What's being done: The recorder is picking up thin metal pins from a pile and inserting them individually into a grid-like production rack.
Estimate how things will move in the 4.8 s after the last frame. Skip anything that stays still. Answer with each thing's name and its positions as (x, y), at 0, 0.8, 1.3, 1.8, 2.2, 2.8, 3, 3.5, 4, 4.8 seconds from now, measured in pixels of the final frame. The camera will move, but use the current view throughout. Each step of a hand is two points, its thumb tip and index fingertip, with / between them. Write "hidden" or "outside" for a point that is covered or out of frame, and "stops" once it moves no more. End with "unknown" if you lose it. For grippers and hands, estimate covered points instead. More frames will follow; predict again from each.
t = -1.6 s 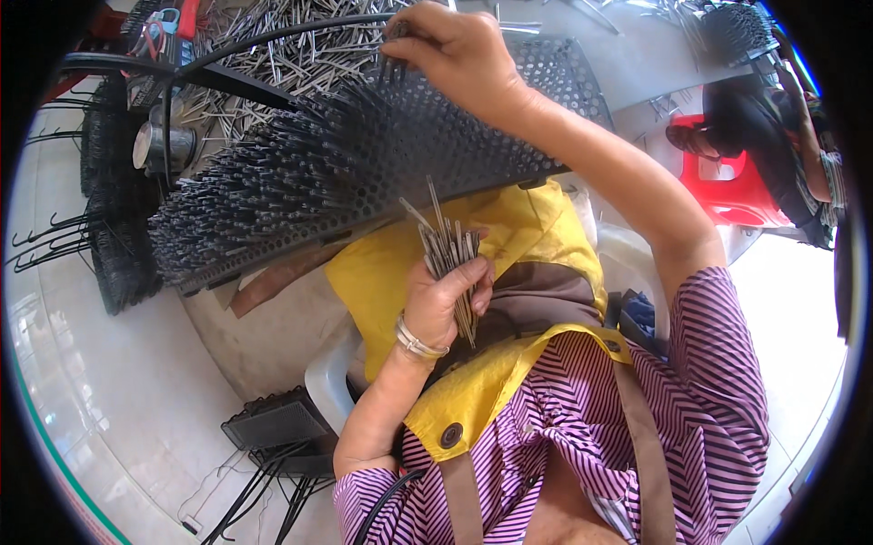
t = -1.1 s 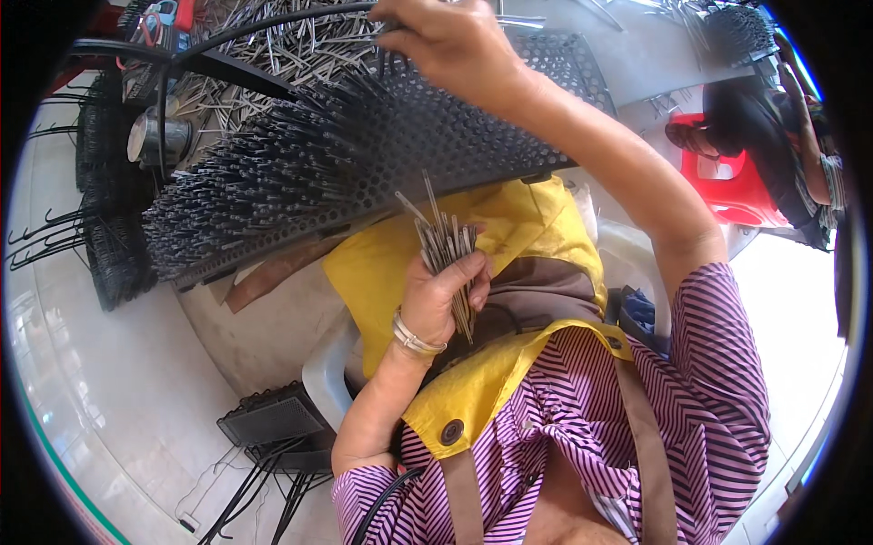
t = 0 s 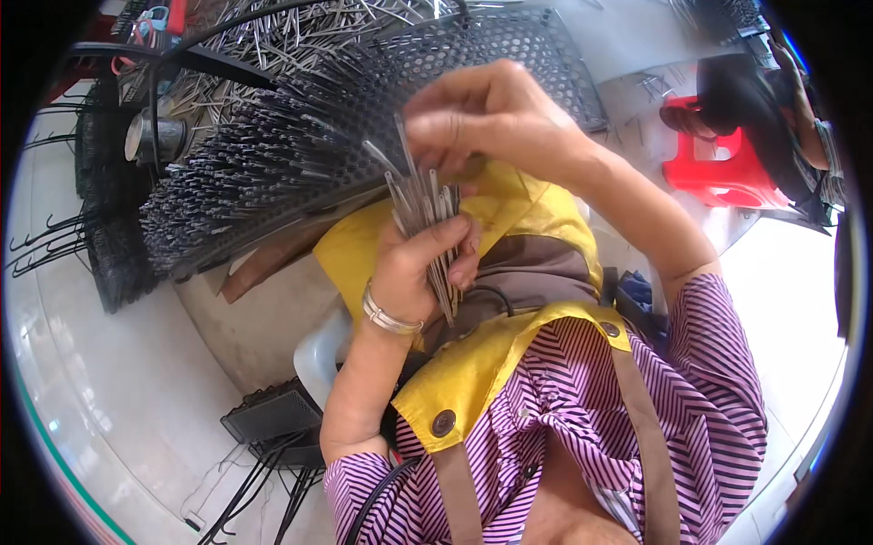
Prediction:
bundle of thin metal pins: (426, 218) (428, 214) (454, 259) (469, 293) (413, 223) (418, 204) (407, 208) (417, 219) (406, 207) (376, 163)
small bunch of metal pins: hidden (414, 39) (369, 48) hidden hidden hidden hidden hidden hidden hidden
small bunch of metal pins: hidden hidden hidden hidden hidden (484, 163) (503, 67) (476, 13) (466, 8) (469, 118)
left hand: (455, 221)/(464, 193) (450, 198)/(461, 183) (477, 264)/(489, 256) (501, 312)/(508, 300) (444, 227)/(467, 224) (459, 200)/(470, 189) (445, 202)/(458, 196) (452, 218)/(461, 215) (450, 208)/(457, 198) (433, 168)/(427, 167)
right hand: (420, 127)/(417, 117) (439, 2)/(434, 3) (358, 25)/(373, 21) (352, 26)/(359, 19) (420, 141)/(433, 142) (481, 127)/(482, 131) (518, 31)/(502, 35) outside outside (460, 71)/(457, 71)

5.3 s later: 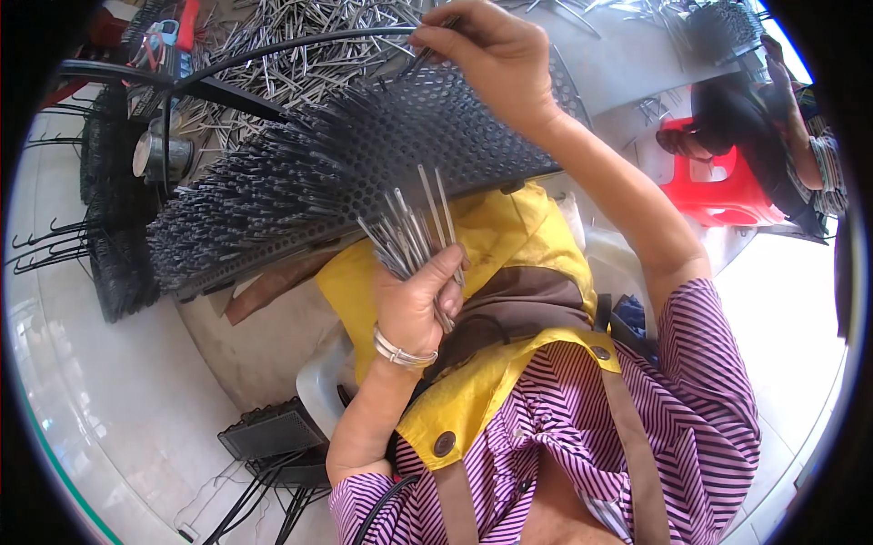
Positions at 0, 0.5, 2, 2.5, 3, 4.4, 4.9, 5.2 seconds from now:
small bunch of metal pins: (420, 57) (394, 79) (384, 80) (384, 80) (409, 78) hidden hidden hidden
left hand: (455, 250)/(447, 228) (454, 248)/(451, 251) (451, 238)/(449, 239) (444, 234)/(444, 235) (441, 239)/(443, 220) (437, 232)/(444, 232) stops
right hand: (432, 29)/(429, 27) (380, 60)/(387, 52) (395, 61)/(398, 54) (392, 56)/(396, 53) (408, 58)/(424, 52) (419, 37)/(427, 11) (418, 43)/(423, 20) (398, 53)/(391, 30)

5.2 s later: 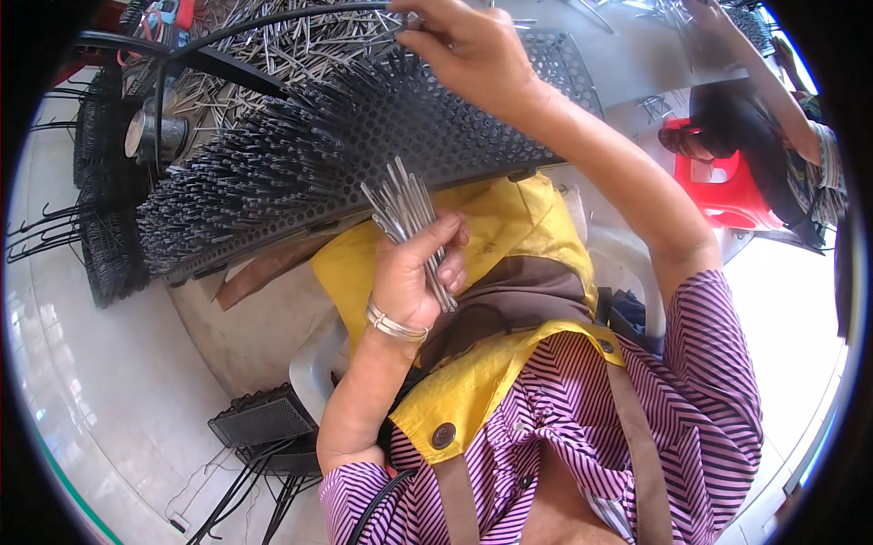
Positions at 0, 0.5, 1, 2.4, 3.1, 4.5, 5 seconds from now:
bundle of thin metal pins: (409, 221) (407, 223) (412, 218) (409, 230) (420, 238) stops
small bunch of metal pins: (405, 38) (395, 64) hidden hidden hidden hidden hidden
small bunch of metal pins: hidden hidden hidden (500, 73) (468, 31) (419, 44) (416, 49)
right hand: (410, 30)/(405, 6) (408, 61)/(410, 52) (426, 195)/(429, 178) (533, 29)/(524, 29) (487, 10)/outside (421, 22)/(431, 26) (418, 20)/(431, 24)

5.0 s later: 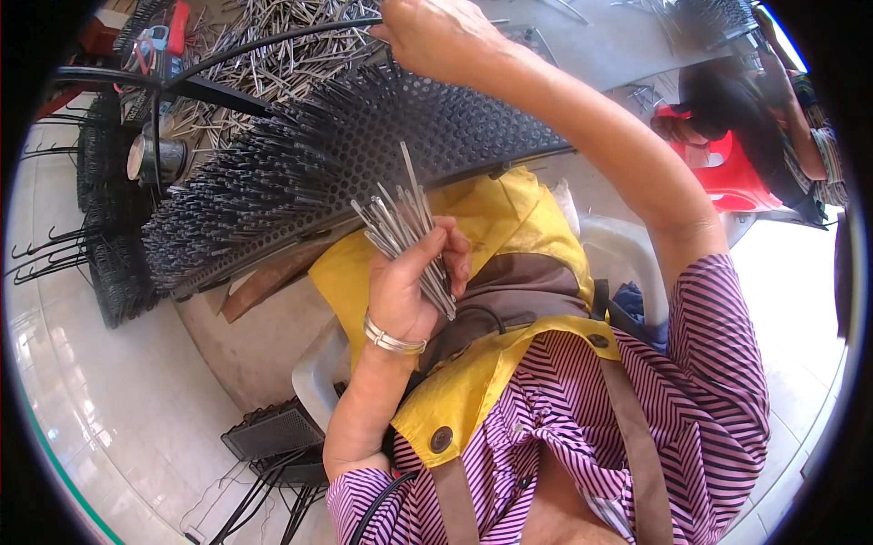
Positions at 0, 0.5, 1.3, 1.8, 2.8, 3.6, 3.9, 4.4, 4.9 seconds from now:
small bunch of metal pins: (391, 60) (406, 54) (400, 52) (406, 54) (408, 49) (384, 54) (384, 52) (412, 49) (411, 58)
right hand: (390, 33)/(405, 35) (402, 28)/(417, 16) (404, 24)/(410, 24) (404, 22)/(415, 21) (400, 21)/(414, 17) (380, 35)/(374, 31) (380, 34)/(376, 29) (399, 20)/(415, 7) (409, 47)/(418, 37)

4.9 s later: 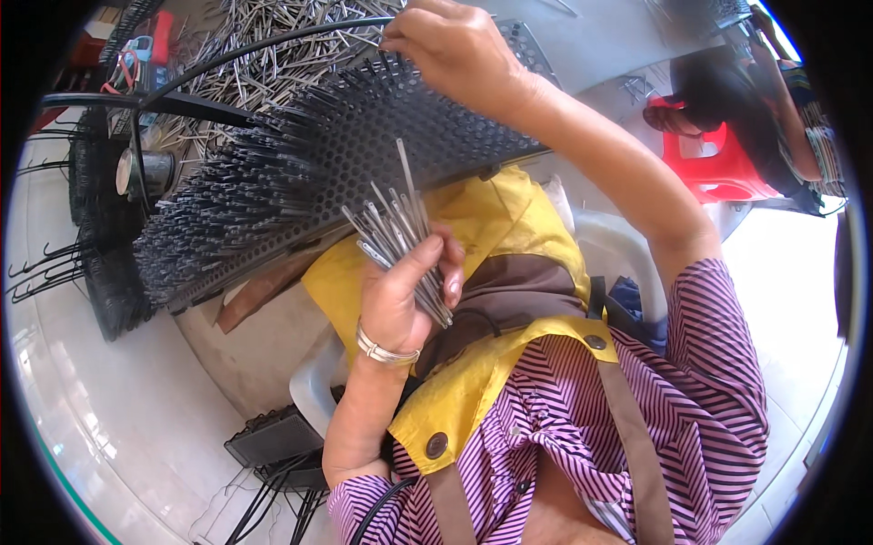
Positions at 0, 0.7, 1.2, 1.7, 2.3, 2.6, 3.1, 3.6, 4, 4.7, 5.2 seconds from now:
bundle of thin metal pins: (400, 243) (418, 241) (396, 238) (396, 235) (392, 234) (397, 232) (396, 244) (376, 250) (429, 299) (381, 224) (381, 222)
thin metal pin: hidden (454, 156) (394, 41) hidden hidden hidden hidden hidden hidden hidden hidden
small bunch of metal pins: hidden hidden hidden hidden hidden hidden (437, 199) (456, 148) (458, 38) (438, 31) (440, 34)
left hand: (429, 242)/(439, 232) (451, 251)/(469, 242) (425, 232)/(439, 225) (426, 234)/(440, 224) (422, 236)/(441, 227) (432, 238)/(450, 226) (442, 235)/(453, 218) (402, 238)/(411, 231) (459, 303)/(468, 298) (405, 219)/(415, 221) (406, 219)/(418, 218)
right hand: (387, 51)/(395, 39) (448, 147)/(436, 131) (395, 17)/outside (392, 53)/(370, 32) (373, 99)/(377, 70) (417, 221)/(415, 203) (431, 193)/(429, 185) (486, 89)/(477, 96) (473, 12)/(470, 8) (463, 6)/(460, 3) (464, 8)/(460, 6)

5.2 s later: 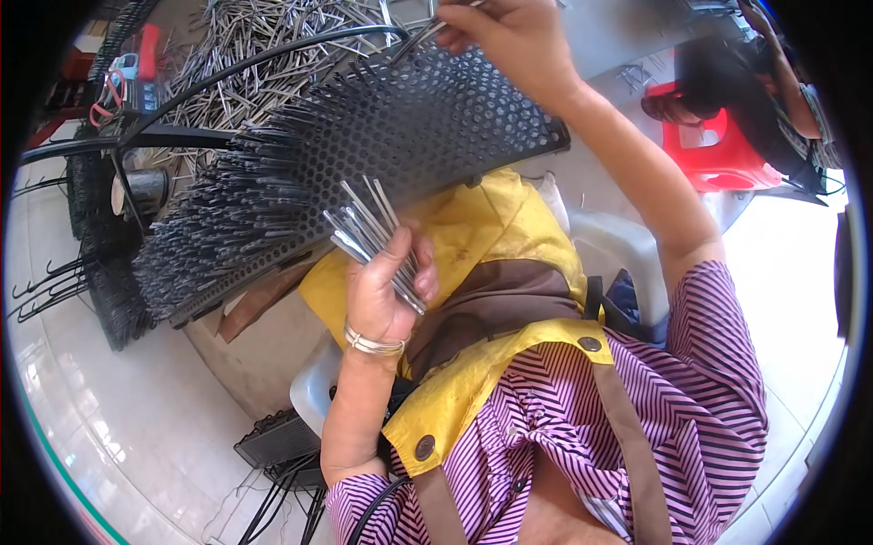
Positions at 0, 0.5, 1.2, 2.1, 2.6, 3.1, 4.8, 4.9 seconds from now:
bundle of thin metal pins: (371, 234) (371, 234) (370, 236) (365, 248) (378, 251) (386, 246) (408, 261) (409, 261)
small bunch of metal pins: (423, 37) (405, 41) (389, 67) hidden hidden hidden hidden hidden
small bunch of metal pins: hidden hidden hidden (433, 191) (419, 43) (393, 50) hidden hidden
left hand: (396, 231)/(409, 228) (393, 231)/(410, 223) (393, 232)/(410, 221) (401, 236)/(417, 224) (409, 241)/(423, 230) (416, 243)/(432, 231) (431, 254)/(461, 238) (436, 256)/(463, 240)
right hand: (447, 7)/(442, 6) (423, 11)/(425, 9) (394, 52)/(399, 48) (431, 155)/(432, 161) (439, 20)/(433, 14) (401, 38)/(394, 27) (338, 39)/(343, 36) (338, 40)/(345, 36)

